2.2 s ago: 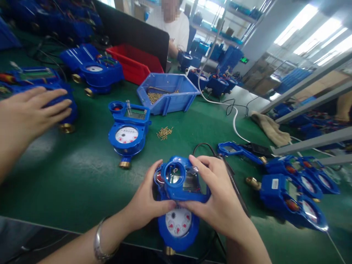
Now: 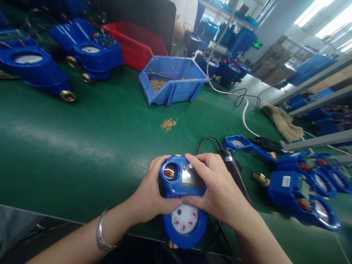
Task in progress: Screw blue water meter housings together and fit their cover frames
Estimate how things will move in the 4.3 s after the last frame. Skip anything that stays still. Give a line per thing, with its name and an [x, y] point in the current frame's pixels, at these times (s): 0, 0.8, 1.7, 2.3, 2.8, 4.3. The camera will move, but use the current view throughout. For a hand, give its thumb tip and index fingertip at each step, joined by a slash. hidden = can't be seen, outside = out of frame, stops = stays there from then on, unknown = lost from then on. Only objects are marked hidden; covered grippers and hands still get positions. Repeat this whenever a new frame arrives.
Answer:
blue water meter with brass pipe ends: [183, 200] [185, 200] [183, 187] [171, 189] [169, 191] [169, 188]
bunch of blue cover frames: hidden hidden [269, 157] [269, 157] [269, 157] [244, 138]
left hand: [181, 201]/[170, 158] [185, 181]/[173, 160] [158, 181]/[172, 167] [157, 171]/[171, 181] [162, 195]/[166, 194] [159, 187]/[164, 182]
right hand: [181, 193]/[183, 155] [197, 154]/[184, 162] [197, 204]/[209, 171] [187, 210]/[192, 200] [182, 238]/[186, 208] [242, 137]/[242, 136]

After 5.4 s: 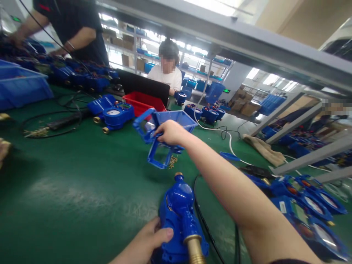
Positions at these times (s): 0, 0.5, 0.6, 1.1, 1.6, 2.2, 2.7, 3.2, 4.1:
blue water meter with brass pipe ends: [180, 220] [180, 220] [181, 220] [182, 220] [180, 222] [178, 217] [177, 218] [165, 209] [164, 208]
bunch of blue cover frames: [154, 136] [67, 135] stops
blue plastic cover frame: hidden [220, 160] [220, 160] [225, 162] [140, 153] [103, 152] stops
right hand: [169, 139]/[165, 136] [127, 130]/[126, 125] [143, 132]/[142, 126] [216, 165]/[216, 162] [145, 157]/[145, 155] [201, 228]/[178, 228] [182, 237]/[169, 225] [173, 166]/[174, 164] [177, 195]/[181, 199]

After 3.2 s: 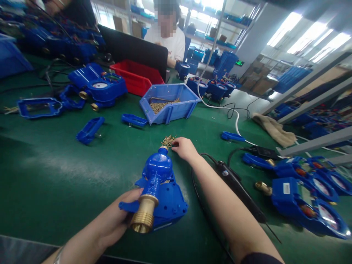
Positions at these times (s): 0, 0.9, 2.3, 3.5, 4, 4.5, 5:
blue water meter with brass pipe ends: [156, 189] [155, 188] [156, 189] [158, 187] [162, 186] [162, 188] [168, 192]
left hand: [152, 189]/[155, 192] [150, 190]/[152, 192] [150, 194]/[153, 191] [151, 187]/[156, 192] [159, 188]/[166, 191] [159, 189]/[164, 192] [162, 192]/[168, 196]
right hand: [170, 145]/[172, 143] [171, 175]/[176, 179] [189, 205]/[189, 210] [176, 147]/[177, 147] [175, 226]/[173, 230] [168, 224]/[160, 233] [230, 183]/[236, 170]

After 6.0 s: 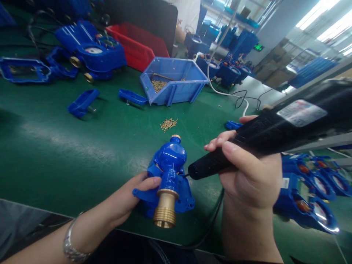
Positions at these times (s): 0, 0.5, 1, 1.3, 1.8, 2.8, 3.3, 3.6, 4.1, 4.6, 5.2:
blue water meter with brass pipe ends: [168, 180] [175, 166] [177, 190] [174, 206] [179, 195] [175, 210] hidden hidden [160, 207] [146, 192] [153, 174]
black electric screwdriver: [269, 132] [244, 137] [240, 143] [311, 169] [280, 196] [289, 218] [217, 236] [242, 239] hidden hidden [204, 200]
left hand: [164, 177]/[169, 177] [166, 178]/[172, 175] [167, 178]/[174, 174] [167, 180]/[175, 177] [170, 181]/[176, 177] [171, 184]/[175, 177] [171, 185]/[175, 185] [170, 191]/[174, 182] [172, 187]/[173, 177] [170, 188]/[171, 172] [170, 186]/[167, 172]
right hand: [219, 145]/[239, 121] [208, 147]/[219, 134] [207, 148]/[220, 132] [273, 165]/[300, 130] [243, 193]/[259, 173] [248, 206]/[262, 174] [197, 260]/[178, 214] [208, 252]/[190, 222] unknown

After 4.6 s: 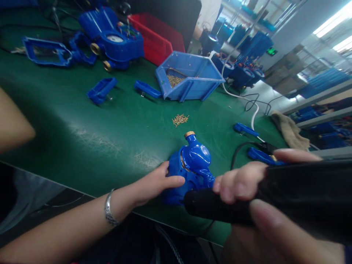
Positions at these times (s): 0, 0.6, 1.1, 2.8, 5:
blue water meter with brass pipe ends: [189, 172] [187, 160] [190, 174] [190, 174] [212, 176]
black electric screwdriver: hidden [251, 191] [277, 189] [286, 175] [257, 151]
left hand: [187, 178]/[183, 165] [185, 176]/[179, 165] [174, 132]/[174, 132] [185, 165]/[181, 156] [186, 165]/[177, 154]

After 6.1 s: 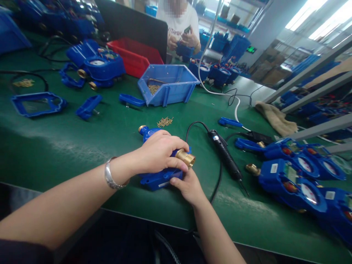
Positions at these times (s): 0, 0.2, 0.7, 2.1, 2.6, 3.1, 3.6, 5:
blue water meter with brass pipe ends: [162, 161] [168, 170] [175, 172] [194, 175] [195, 181] [191, 181] [155, 146] outside
left hand: [189, 168]/[189, 153] [184, 156]/[188, 149] [172, 158]/[178, 151] [165, 212]/[165, 207] [175, 243]/[180, 241] [187, 210]/[198, 205] [163, 167]/[148, 137] unknown
right hand: [169, 179]/[173, 156] [181, 171]/[183, 154] [195, 158]/[189, 154] [209, 166]/[206, 162] [211, 170]/[204, 162] [211, 172]/[204, 163] [182, 125]/[173, 124] [330, 180]/[328, 177]

